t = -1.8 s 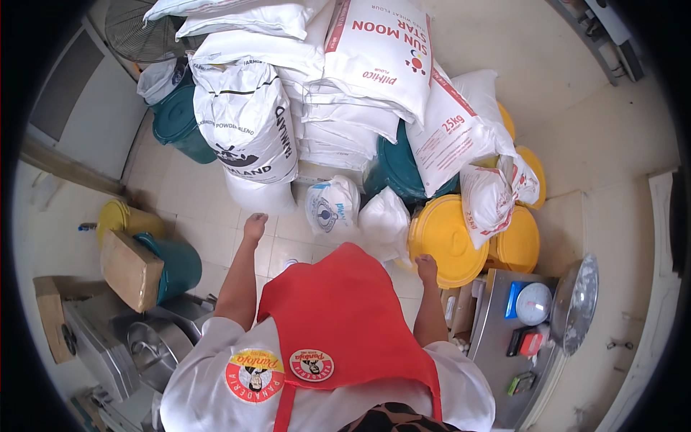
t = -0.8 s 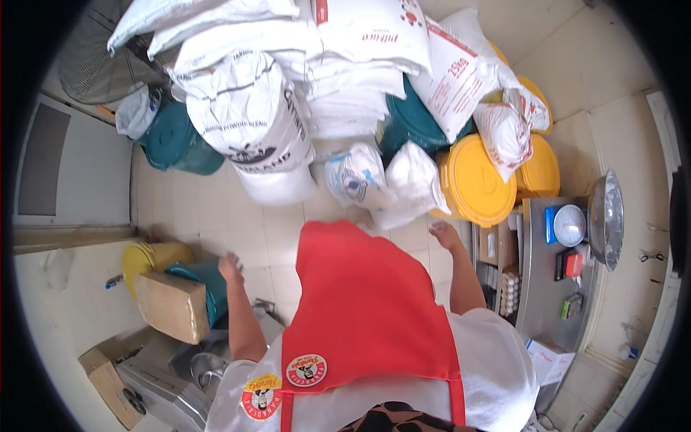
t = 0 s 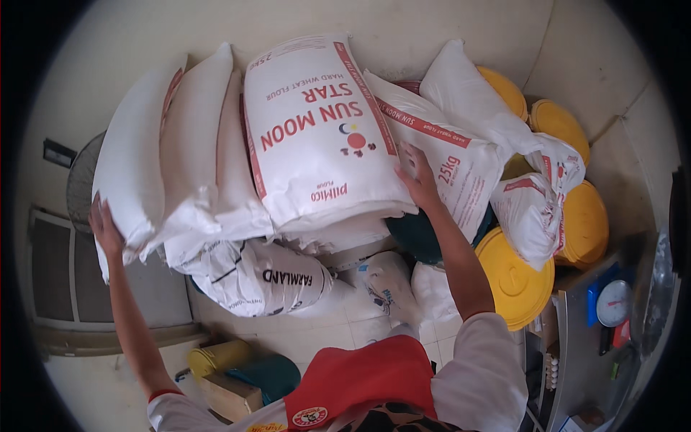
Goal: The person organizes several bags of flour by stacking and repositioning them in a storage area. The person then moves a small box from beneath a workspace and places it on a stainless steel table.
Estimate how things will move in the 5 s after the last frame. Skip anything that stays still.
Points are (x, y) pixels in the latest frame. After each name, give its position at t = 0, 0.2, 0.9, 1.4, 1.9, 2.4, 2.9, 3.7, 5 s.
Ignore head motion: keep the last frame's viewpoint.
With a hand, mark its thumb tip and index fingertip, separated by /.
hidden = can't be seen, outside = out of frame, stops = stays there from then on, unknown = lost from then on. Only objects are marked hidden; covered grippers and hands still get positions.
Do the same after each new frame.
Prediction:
plain white flour sack: (132, 162) (125, 166) (125, 154) (126, 146) (129, 153) (139, 171) (118, 270) stops
Sun Moon Star printed flour sack: (322, 130) (314, 128) (294, 118) (319, 127) (308, 119) (289, 139) (266, 198) stops
right hand: (396, 166)/(405, 143) (381, 138)/(388, 117) (332, 84)/(339, 70) (374, 154)/(375, 140) (350, 185)/(365, 154) (282, 146)/(288, 116) (400, 318)/(411, 304) (396, 332)/(404, 319) (286, 356)/(296, 344)

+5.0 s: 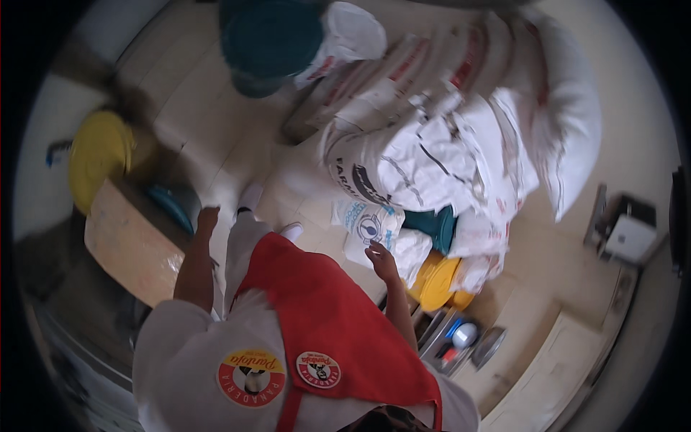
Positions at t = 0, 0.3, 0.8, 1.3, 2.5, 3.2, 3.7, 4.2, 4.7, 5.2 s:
plain white flour sack: (570, 113) (570, 113) (570, 113) (570, 113) (570, 113) (570, 113) (545, 108) (567, 135) (561, 127) (539, 117)
left hand: (218, 211)/(218, 214) (207, 210)/(206, 213) (305, 141)/(302, 139) (437, 155)/(452, 138) (415, 151)/(427, 137) (219, 151)/(214, 144) (470, 27)/(466, 19) (536, 46)/(528, 41) (561, 69)/(555, 63) (579, 124)/(565, 113)
right hand: (367, 250)/(372, 242) (360, 267)/(365, 263) (358, 265)/(356, 264) (458, 170)/(478, 169) (445, 178)/(454, 174) (312, 309)/(312, 313) (502, 203)/(505, 199) (558, 196)/(568, 194) (565, 194)/(557, 179) (560, 193)/(557, 175)

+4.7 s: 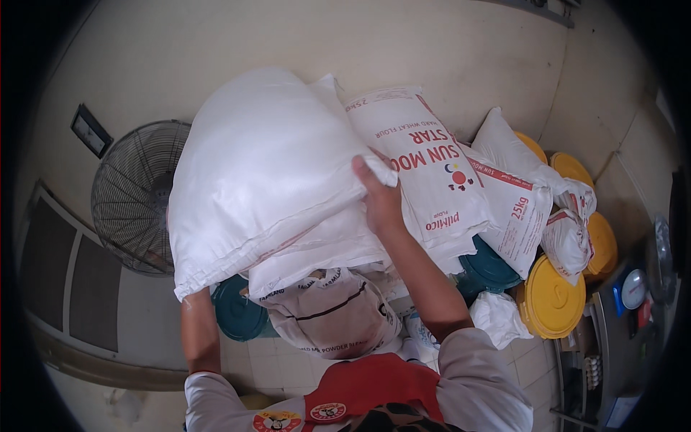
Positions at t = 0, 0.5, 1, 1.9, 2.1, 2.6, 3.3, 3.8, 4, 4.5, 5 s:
plain white flour sack: (265, 167) (293, 159) (311, 153) (358, 152) (382, 150) (429, 150) (422, 161) (435, 157) (428, 148) (416, 168) (410, 159)
left hand: (182, 207)/(192, 195) (215, 182)/(235, 175) (213, 145)/(227, 144) (260, 132)/(259, 129) (307, 118)/(300, 114) (370, 144)/(354, 128) (266, 216)/(237, 195) (270, 213)/(239, 195) (273, 200)/(242, 191) (258, 201)/(230, 195) (262, 196)/(233, 191)
right hand: (358, 160)/(365, 150) (418, 121)/(395, 120) (413, 146)/(409, 139) (458, 152)/(460, 145) (484, 130)/(485, 128) (509, 176)/(513, 173) (501, 169)/(497, 162) (504, 165)/(497, 160) (500, 160)/(491, 156) (470, 134)/(470, 124) (428, 103)/(432, 82)

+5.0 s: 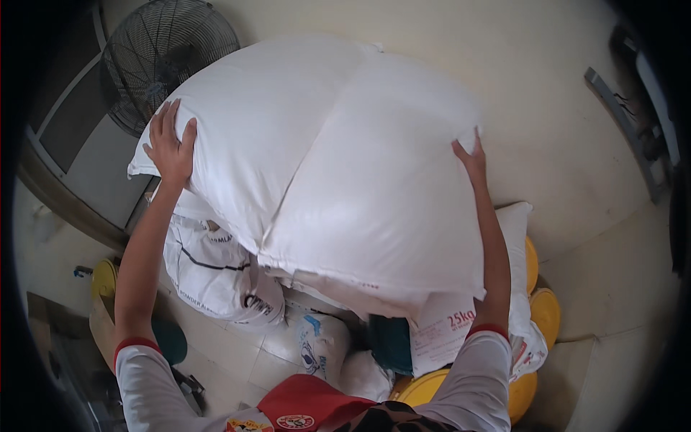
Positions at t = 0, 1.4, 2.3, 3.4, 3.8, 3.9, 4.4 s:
plain white flour sack: (389, 184) (392, 162) (384, 136) stops
plain white flour sack: (254, 130) (262, 118) (249, 114) (271, 121) (274, 143) (274, 138) (259, 140)
left hand: (194, 122)/(176, 102) (210, 140)/(183, 119) (156, 156)/(161, 152) (271, 50)/(273, 62) (296, 48)/(306, 56) (291, 47)/(299, 55) (276, 53)/(287, 62)
right hand: (451, 142)/(476, 127) (328, 232)/(354, 188) (256, 158)/(292, 136) (149, 134)/(179, 109) (147, 131)/(177, 113) (147, 128)/(178, 108) (141, 140)/(168, 119)

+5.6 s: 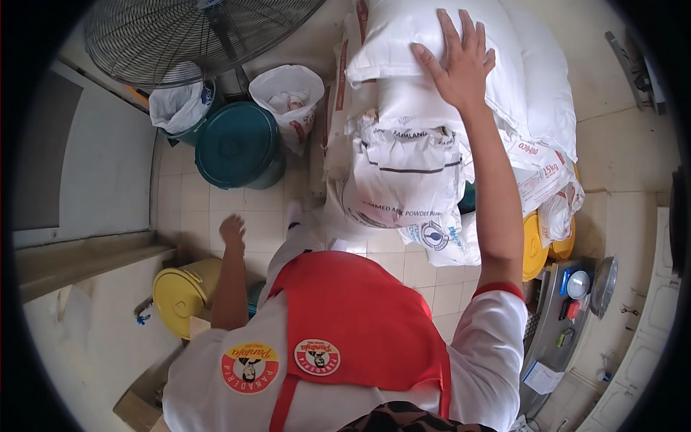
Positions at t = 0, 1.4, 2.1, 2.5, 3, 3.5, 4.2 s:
plain white flour sack: (437, 43) (441, 39) (441, 39) (441, 39) (450, 28) (453, 29) (444, 12)
white flour sack with red side stripe: (416, 105) (435, 110) (427, 112) (444, 113) stops
left hand: (232, 216)/(234, 213) (407, 99)/(393, 104) (371, 91)/(363, 97) (290, 64)/(289, 67) (359, 22)/(340, 35) (382, 24)/(357, 27) (428, 21)/(382, 10)
right hand: (416, 50)/(443, 15) (492, 132)/(484, 137) (474, 132)/(466, 143) (498, 130)/(527, 112) (503, 84)/(516, 62) (518, 86)/(534, 65) (495, 41)/(508, 32)

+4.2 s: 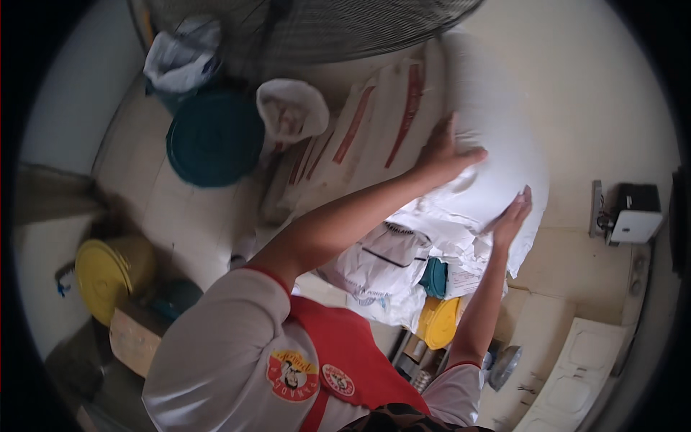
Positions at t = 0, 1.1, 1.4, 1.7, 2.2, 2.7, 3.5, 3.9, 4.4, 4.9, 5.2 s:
plain white flour sack: (491, 140) (489, 175) stops
left hand: (485, 161)/(449, 114) (328, 166)/(323, 154) (201, 261)/(193, 257) (196, 280)/(187, 277) (346, 306)/(342, 296) (245, 286)/(237, 281) (369, 303)/(360, 298) (362, 289)/(355, 285) (365, 333)/(356, 330) (365, 341)/(358, 335) (297, 348)/(288, 346)
right hand: (517, 196)/(528, 187) (424, 254)/(457, 233) (318, 388)/(314, 386) (269, 411)/(266, 411) (286, 407)/(286, 407) (266, 395)/(263, 393) (345, 400)/(341, 399) (363, 386)/(361, 389) (412, 338)/(407, 336) (382, 330)/(387, 321) (366, 311)/(367, 313)

